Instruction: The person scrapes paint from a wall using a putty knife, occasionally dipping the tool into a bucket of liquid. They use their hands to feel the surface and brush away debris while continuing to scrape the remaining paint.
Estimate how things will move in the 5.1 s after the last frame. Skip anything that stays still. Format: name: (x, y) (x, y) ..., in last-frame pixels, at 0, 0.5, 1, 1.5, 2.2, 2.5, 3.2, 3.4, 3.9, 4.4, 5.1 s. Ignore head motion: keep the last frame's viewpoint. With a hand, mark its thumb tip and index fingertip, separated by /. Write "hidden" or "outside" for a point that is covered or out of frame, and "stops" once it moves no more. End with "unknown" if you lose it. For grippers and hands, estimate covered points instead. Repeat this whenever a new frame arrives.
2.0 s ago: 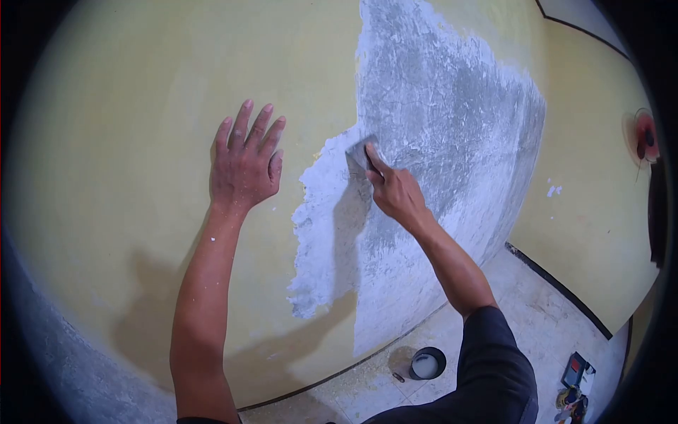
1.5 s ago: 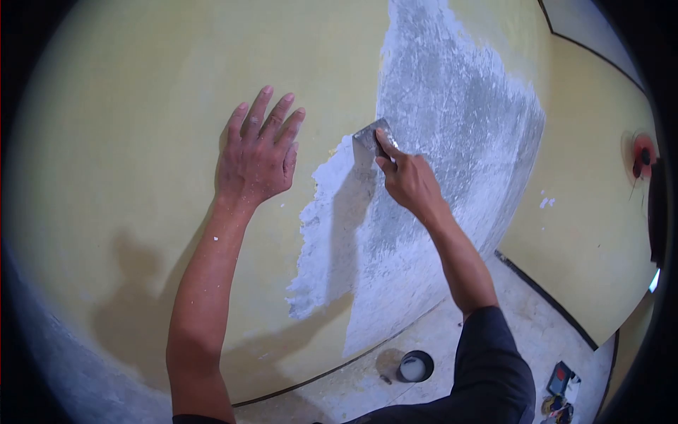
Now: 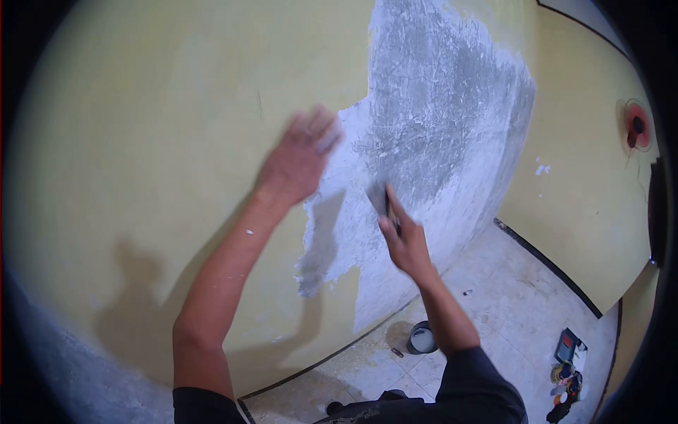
metal putty knife with wooden handle: (382, 202) (410, 300) (413, 293) (406, 289) (410, 305) (415, 307) (438, 336) (432, 337) (440, 319) (449, 297) (406, 140)
left hand: (321, 163)/(335, 138) (415, 287)/(407, 272) (414, 284)/(407, 277) (410, 295)/(393, 262) (394, 305)/(391, 300) (400, 299)/(398, 299) (397, 343)/(390, 339) (398, 370)/(388, 367) (426, 384)/(417, 387) (441, 333)/(435, 330) (297, 147)/(288, 102)
right hand: (382, 219)/(392, 187) (408, 316)/(406, 297) (414, 308)/(414, 287) (418, 296)/(411, 279) (415, 320)/(416, 292) (422, 325)/(421, 306) (440, 338)/(440, 337) (433, 337)/(433, 340) (422, 350)/(423, 352) (449, 297)/(453, 302) (402, 145)/(410, 157)

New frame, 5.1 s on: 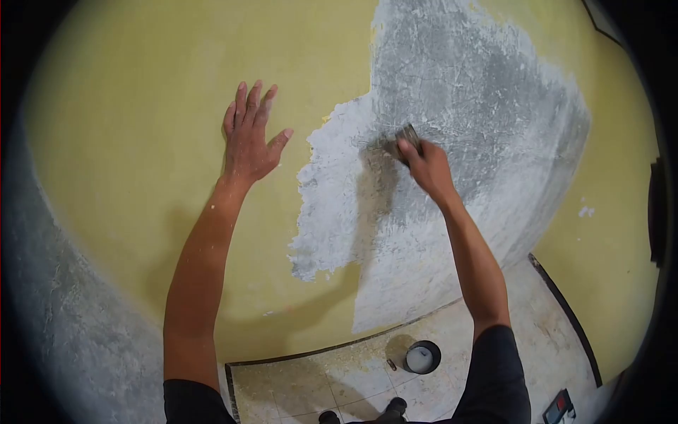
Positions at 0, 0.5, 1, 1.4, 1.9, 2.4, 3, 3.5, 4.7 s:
metal putty knife with wooden handle: (409, 141) (380, 99) (386, 100) (389, 110) (375, 91) (380, 107) (376, 108) (381, 116) (337, 142)
right hand: (401, 145)/(413, 159) (376, 93)/(391, 108) (381, 95)/(396, 110) (379, 96)/(395, 113) (372, 87)/(391, 103) (376, 100)/(393, 119) (371, 99)/(385, 123) (373, 101)/(388, 122) (330, 134)/(347, 148)

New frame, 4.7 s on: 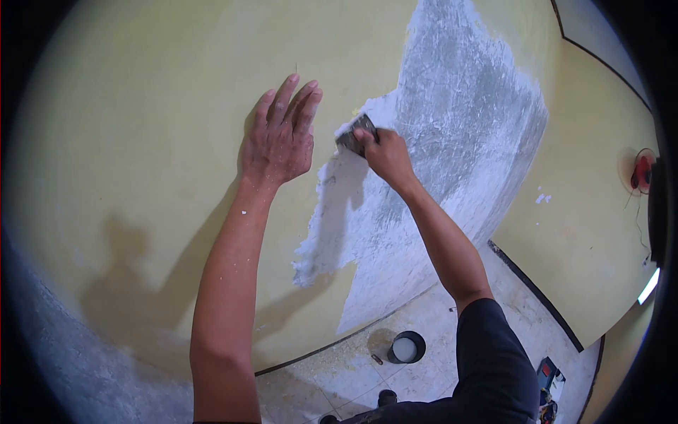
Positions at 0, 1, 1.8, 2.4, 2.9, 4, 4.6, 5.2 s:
metal putty knife with wooden handle: (361, 138) (353, 151) (349, 132) (356, 202) (345, 204) (343, 181) (344, 187) (343, 172)
left hand: (306, 132)/(316, 88) (302, 130)/(317, 87) (299, 131)/(318, 92) (337, 195)/(320, 181) (337, 200)/(342, 219) (334, 178)/(341, 196) (339, 200)/(331, 202) (330, 254)/(328, 239)
right hand: (358, 129)/(369, 144) (353, 132)/(355, 160) (348, 122)/(351, 150) (351, 199)/(350, 205) (347, 206)/(342, 213) (344, 183)/(343, 185) (343, 189)/(340, 188) (340, 176)/(339, 175)

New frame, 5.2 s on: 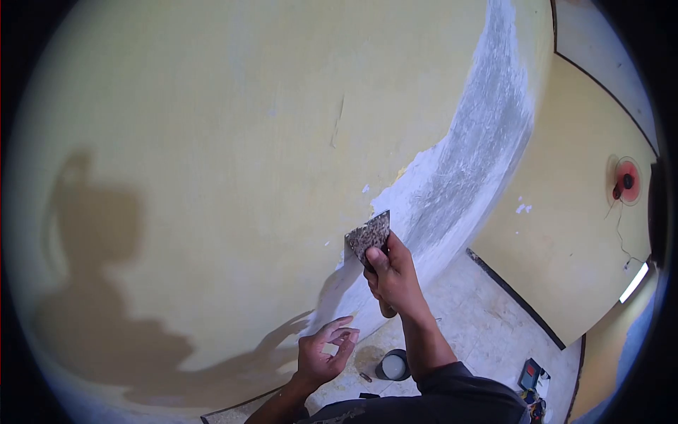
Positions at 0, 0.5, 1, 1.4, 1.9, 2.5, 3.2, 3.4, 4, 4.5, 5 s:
metal putty knife with wooden handle: (371, 244) (374, 262) (371, 268) (371, 249) (370, 247) (376, 237) (381, 231) (380, 231) (385, 246) (383, 229) (381, 246)
left hand: (353, 336)/(348, 317) (382, 329)/(359, 294) (384, 334)/(376, 316) (362, 359)/(352, 335) (351, 370)/(343, 345) (350, 376)/(343, 351) (359, 372)/(349, 346) (363, 373)/(354, 345) (360, 378)/(352, 351) (349, 387)/(341, 359) (357, 378)/(352, 355)
right hand: (368, 250)/(364, 245) (371, 270)/(373, 257) (362, 289)/(378, 245) (362, 275)/(366, 236) (365, 274)/(369, 233) (377, 267)/(366, 230) (381, 263)/(369, 225) (381, 261)/(368, 223) (378, 272)/(375, 234) (374, 257)/(378, 217) (368, 271)/(366, 229)

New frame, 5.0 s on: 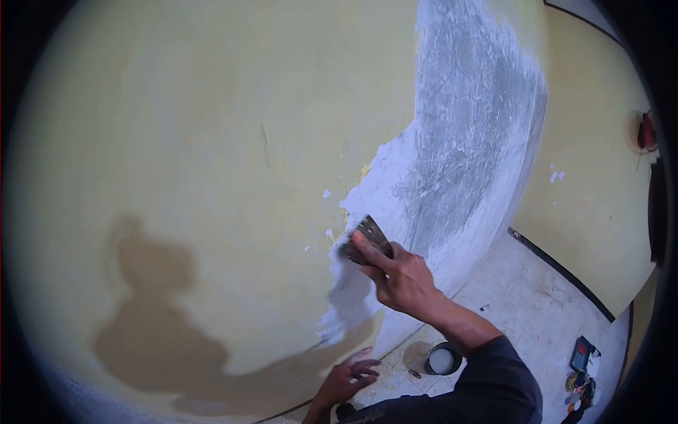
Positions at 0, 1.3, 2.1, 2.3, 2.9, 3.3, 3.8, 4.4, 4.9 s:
metal putty knife with wooden handle: (369, 244) (428, 328) (384, 181) (386, 200) (382, 207) (369, 194) (368, 208) stops
left hand: (374, 375)/(371, 353) (340, 306)/(340, 266) (279, 227)/(275, 182) (280, 227)/(274, 183) (285, 226)/(274, 181) (283, 227)/(274, 181) (285, 228)/(273, 184) (278, 230)/(273, 184) (278, 230)/(273, 183)
right hand: (361, 269)/(348, 230) (430, 340)/(425, 313) (381, 205)/(376, 174) (383, 214)/(378, 183) (378, 224)/(369, 191) (372, 222)/(362, 187) (367, 234)/(355, 199) stops

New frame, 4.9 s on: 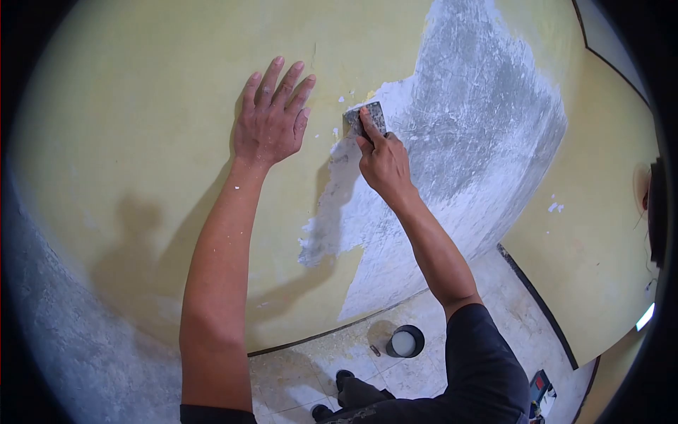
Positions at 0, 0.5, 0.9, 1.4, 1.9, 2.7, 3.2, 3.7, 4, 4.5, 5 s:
metal putty knife with wooden handle: (368, 123) (363, 99) (364, 87) (368, 123) (365, 94) (397, 317) (410, 296) (382, 194) (353, 140) (355, 136) (368, 126)
left hand: (304, 110)/(312, 76) (302, 110)/(312, 76) (300, 111)/(312, 76) (299, 111)/(312, 76) (300, 112)/(314, 75) (385, 160)/(390, 120) (362, 280)/(352, 255) (321, 324)/(317, 308) (285, 325)/(280, 311) (284, 278)/(283, 263) (288, 302)/(286, 289)
right hand: (360, 140)/(361, 110) (357, 120)/(360, 91) (356, 108)/(360, 78) (361, 135)/(365, 105) (359, 112)/(362, 82) (397, 328)/(393, 319) (409, 307)/(407, 282) (373, 213)/(378, 185) (346, 159)/(354, 129) (349, 159)/(352, 126) (360, 147)/(366, 114)

